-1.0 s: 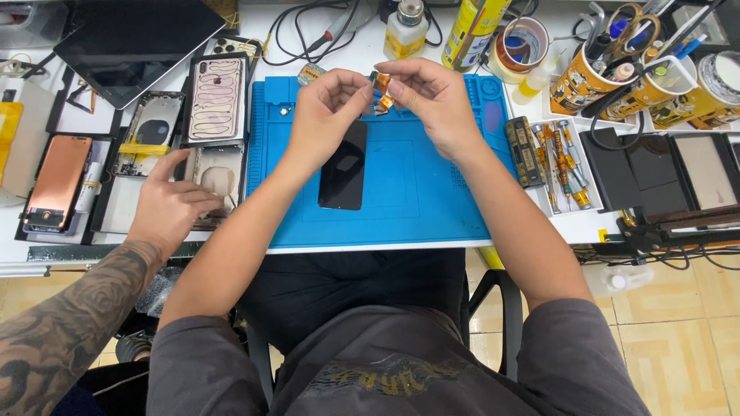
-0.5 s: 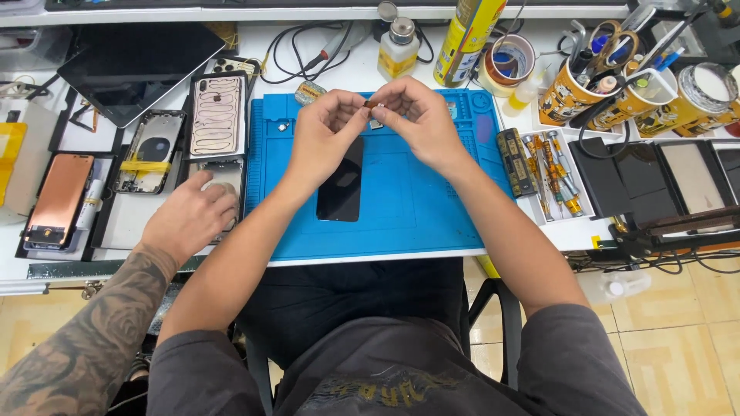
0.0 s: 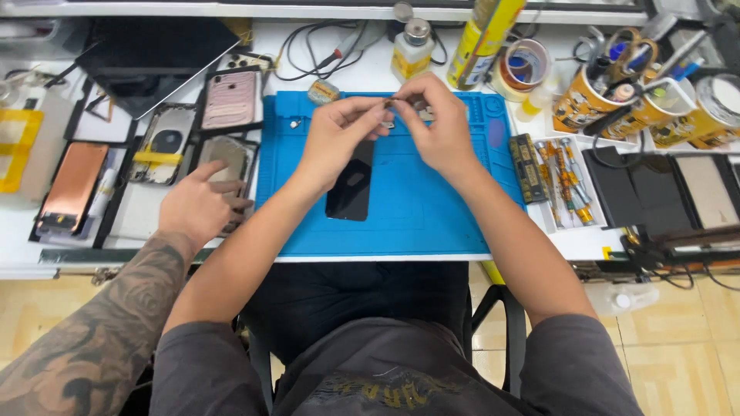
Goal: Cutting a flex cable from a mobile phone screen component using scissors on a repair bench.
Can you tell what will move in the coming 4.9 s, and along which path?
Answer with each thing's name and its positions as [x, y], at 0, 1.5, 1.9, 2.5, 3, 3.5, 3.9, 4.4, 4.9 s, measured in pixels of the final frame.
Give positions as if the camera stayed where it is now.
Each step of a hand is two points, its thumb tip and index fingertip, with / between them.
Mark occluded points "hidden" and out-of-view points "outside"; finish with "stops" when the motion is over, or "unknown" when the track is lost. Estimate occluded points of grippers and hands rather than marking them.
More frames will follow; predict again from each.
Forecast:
small orange flex cable: [390, 103] [386, 103] [387, 101] [383, 110] [393, 111] [395, 112] [407, 116] stops
left hand: [382, 110]/[391, 101] [381, 104]/[381, 103] [383, 105]/[382, 103] [375, 100]/[376, 101] [374, 99]/[374, 98] [385, 115]/[387, 109] [383, 114]/[385, 108] [388, 110]/[387, 106] [385, 114]/[383, 113]
right hand: [396, 101]/[396, 100] [391, 112]/[390, 98] [391, 115]/[392, 96] [388, 124]/[387, 103] [401, 108]/[396, 100] [400, 114]/[393, 108] [392, 117]/[388, 111] [393, 114]/[388, 114] [387, 116]/[385, 116]

